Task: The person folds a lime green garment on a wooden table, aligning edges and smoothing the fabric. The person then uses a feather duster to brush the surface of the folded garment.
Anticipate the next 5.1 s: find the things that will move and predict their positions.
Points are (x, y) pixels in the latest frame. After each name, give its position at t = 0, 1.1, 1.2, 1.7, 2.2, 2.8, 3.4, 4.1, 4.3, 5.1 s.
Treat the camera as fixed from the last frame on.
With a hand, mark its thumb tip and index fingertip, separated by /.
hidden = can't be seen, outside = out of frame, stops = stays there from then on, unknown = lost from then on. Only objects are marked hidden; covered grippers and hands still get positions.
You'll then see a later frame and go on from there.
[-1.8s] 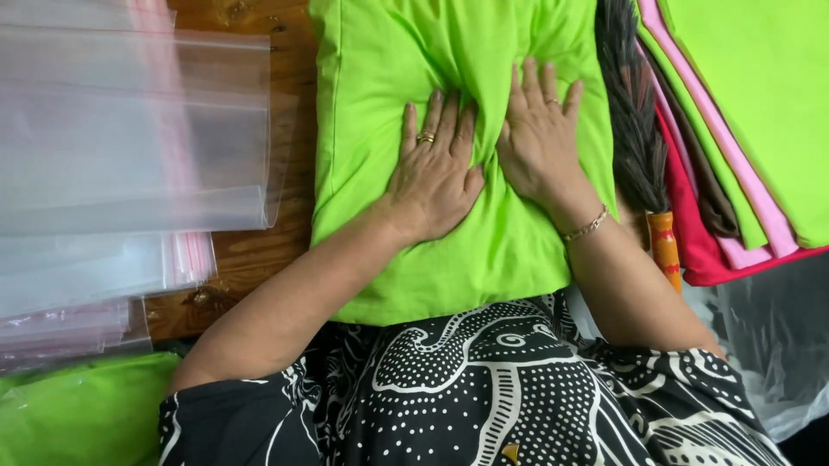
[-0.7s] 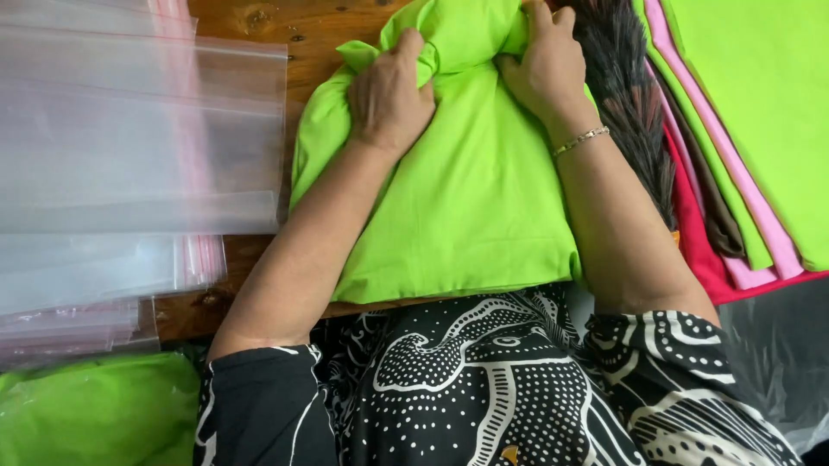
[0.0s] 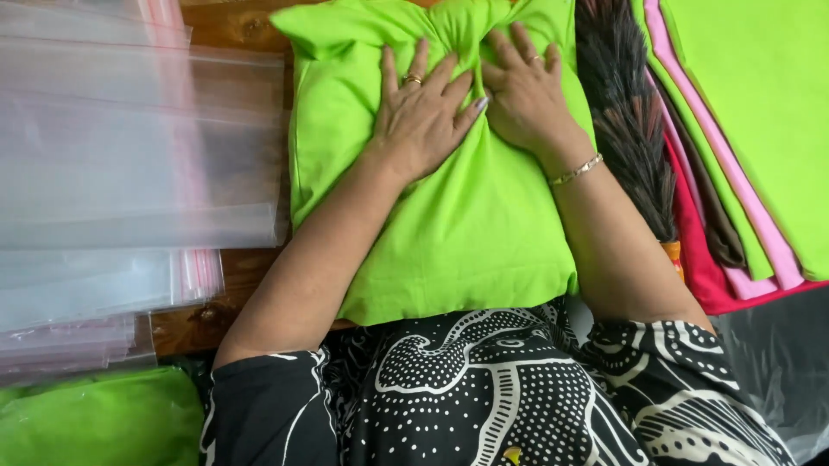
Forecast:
lime green cushion: (440, 158) (436, 145) (435, 145) (444, 139) (462, 91) (471, 104) (452, 137) (456, 150) (447, 148) (441, 153)
left hand: (486, 97)/(472, 74) (408, 49)/(393, 39) (418, 48)/(386, 42) (447, 158)/(434, 100) (443, 85)/(424, 81) (464, 121)/(458, 95) (459, 80)/(429, 26) (442, 127)/(428, 93) (458, 67)/(402, 20) (439, 70)/(416, 22)
right hand: (486, 93)/(477, 85) (575, 16)/outside outside (518, 85)/(505, 60) (503, 134)/(535, 178) (523, 159)/(514, 153) (483, 149)/(482, 93) (544, 84)/(550, 59) (502, 66)/(508, 23) (496, 65)/(512, 58)

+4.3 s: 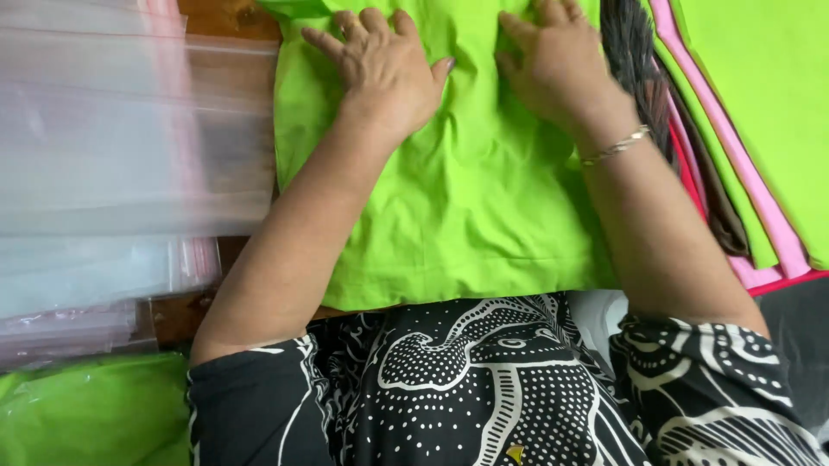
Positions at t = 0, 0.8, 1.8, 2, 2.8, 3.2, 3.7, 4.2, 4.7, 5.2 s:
lime green cushion: (443, 140) (438, 146) (436, 134) (436, 140) (440, 132) (446, 137) (449, 124) (452, 122) (447, 122) (448, 137)
left hand: (451, 57)/(394, 10) (434, 61)/(411, 12) (469, 60)/(451, 13) (463, 76)/(451, 61) (437, 48)/(363, 35) (396, 57)/(374, 9) (394, 34)/(347, 59) outside (410, 120)/(369, 110) (412, 140)/(396, 144)
right hand: (497, 56)/(503, 11) (492, 55)/(509, 48) (483, 55)/(480, 41) (473, 62)/(468, 62) (519, 47)/(513, 19) (499, 59)/(507, 54) (543, 21)/(549, 27) (527, 38)/(528, 41) (480, 104)/(529, 33) (517, 126)/(528, 91)

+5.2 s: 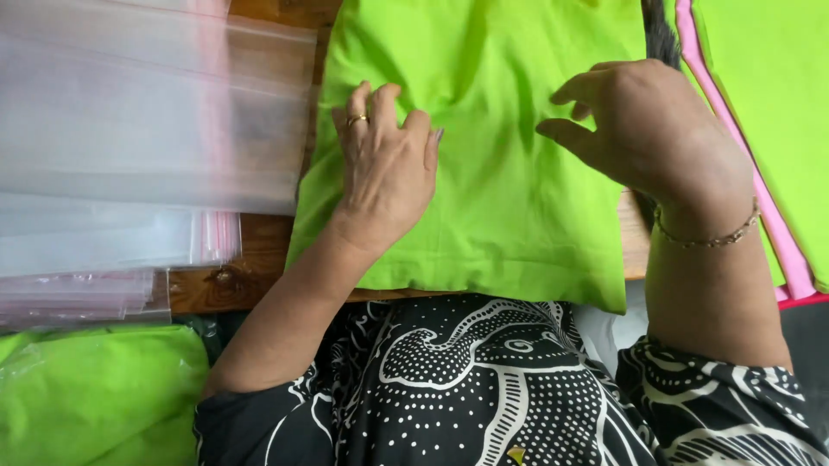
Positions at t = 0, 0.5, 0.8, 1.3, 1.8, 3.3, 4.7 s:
lime green cushion: (473, 136) (479, 135) (478, 138) (470, 139) (472, 137) (460, 132) (501, 127)
left hand: (438, 136)/(421, 140) (392, 103)/(333, 72) (419, 92)/(351, 55) (444, 81)/(364, 18) (493, 171)/(460, 154) (504, 138)/(481, 151) (521, 78)/(530, 87)
right hand: (542, 127)/(554, 96) (462, 152)/(472, 88) (469, 152)/(509, 82) (455, 161)/(462, 119) (544, 154)/(552, 137) (528, 143)/(527, 132) unknown

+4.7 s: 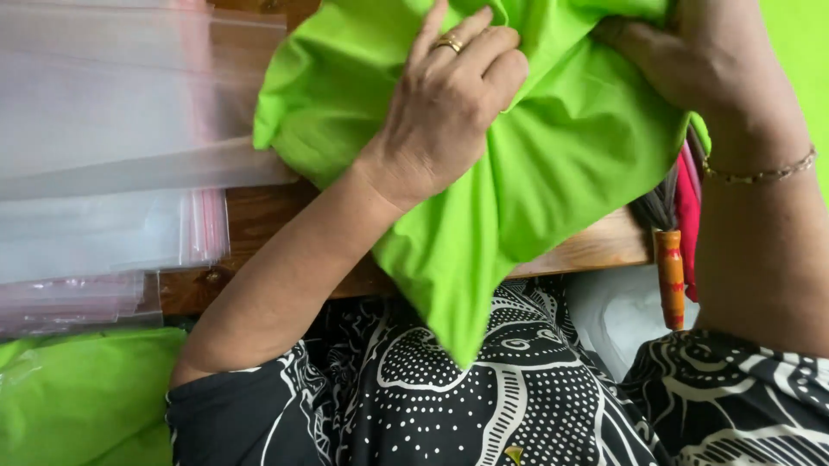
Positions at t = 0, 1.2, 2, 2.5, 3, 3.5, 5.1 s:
lime green cushion: (479, 123) (423, 154) (415, 154) (424, 154) (436, 154) (441, 162) (442, 150)
left hand: (495, 74)/(504, 83) (488, 97)/(446, 23) (483, 76)/(479, 55) (498, 87)/(479, 42) (497, 106)/(517, 99) (504, 75)/(461, 11) (486, 71)/(476, 41)

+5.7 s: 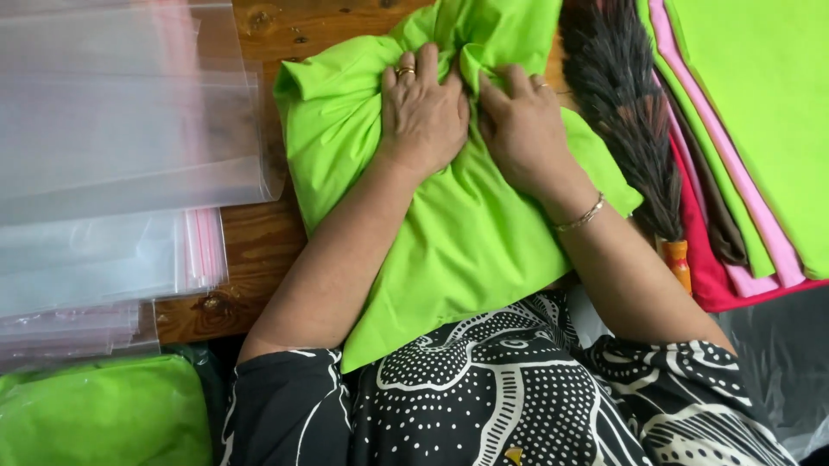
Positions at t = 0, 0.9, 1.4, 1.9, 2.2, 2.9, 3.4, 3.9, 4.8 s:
lime green cushion: (453, 168) (481, 143) (512, 127) (485, 148) (493, 149) (504, 158) (473, 172) (478, 187) (437, 168)
feather duster with orange handle: (632, 136) (632, 136) (632, 136) hidden hidden hidden hidden hidden (659, 151)
left hand: (467, 88)/(458, 69) (425, 110)/(398, 88) (545, 267)/(544, 254) (464, 123)/(432, 56) (402, 117)/(416, 111) (483, 89)/(450, 26) (441, 112)/(411, 42) (398, 118)/(400, 84) (473, 223)/(456, 148)
right hand: (487, 100)/(484, 78) (549, 127)/(604, 73) unknown

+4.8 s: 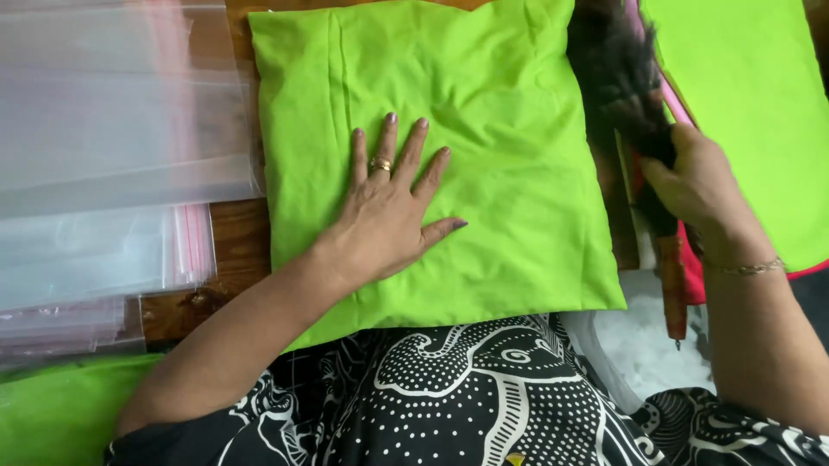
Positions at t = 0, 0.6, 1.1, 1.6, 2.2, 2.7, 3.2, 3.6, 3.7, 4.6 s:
lime green cushion: (430, 166) (435, 150) (446, 167) (453, 175) (450, 165) (443, 163) (446, 169) (449, 166) (448, 165) (466, 132)
feather duster with orange handle: (652, 149) (436, 191) (580, 70) (531, 66) (613, 104) (608, 117) (631, 95) (546, 89) (551, 91) (479, 182)
left hand: (466, 219)/(449, 146) (485, 233)/(503, 182) (487, 248)/(489, 181) (492, 248)/(469, 155) (479, 226)/(444, 146) (460, 232)/(405, 138) (478, 228)/(418, 139) (449, 200)/(431, 175) (432, 182)/(436, 186) (477, 192)/(466, 139)
right hand: (651, 167)/(657, 161) (519, 212)/(476, 175) (603, 92)/(598, 53) (561, 62)/(541, 46) (645, 126)/(633, 91) (645, 141)/(633, 119) (648, 113)/(653, 121) (552, 125)/(569, 119) (566, 123)/(588, 135) (539, 189)/(503, 163)

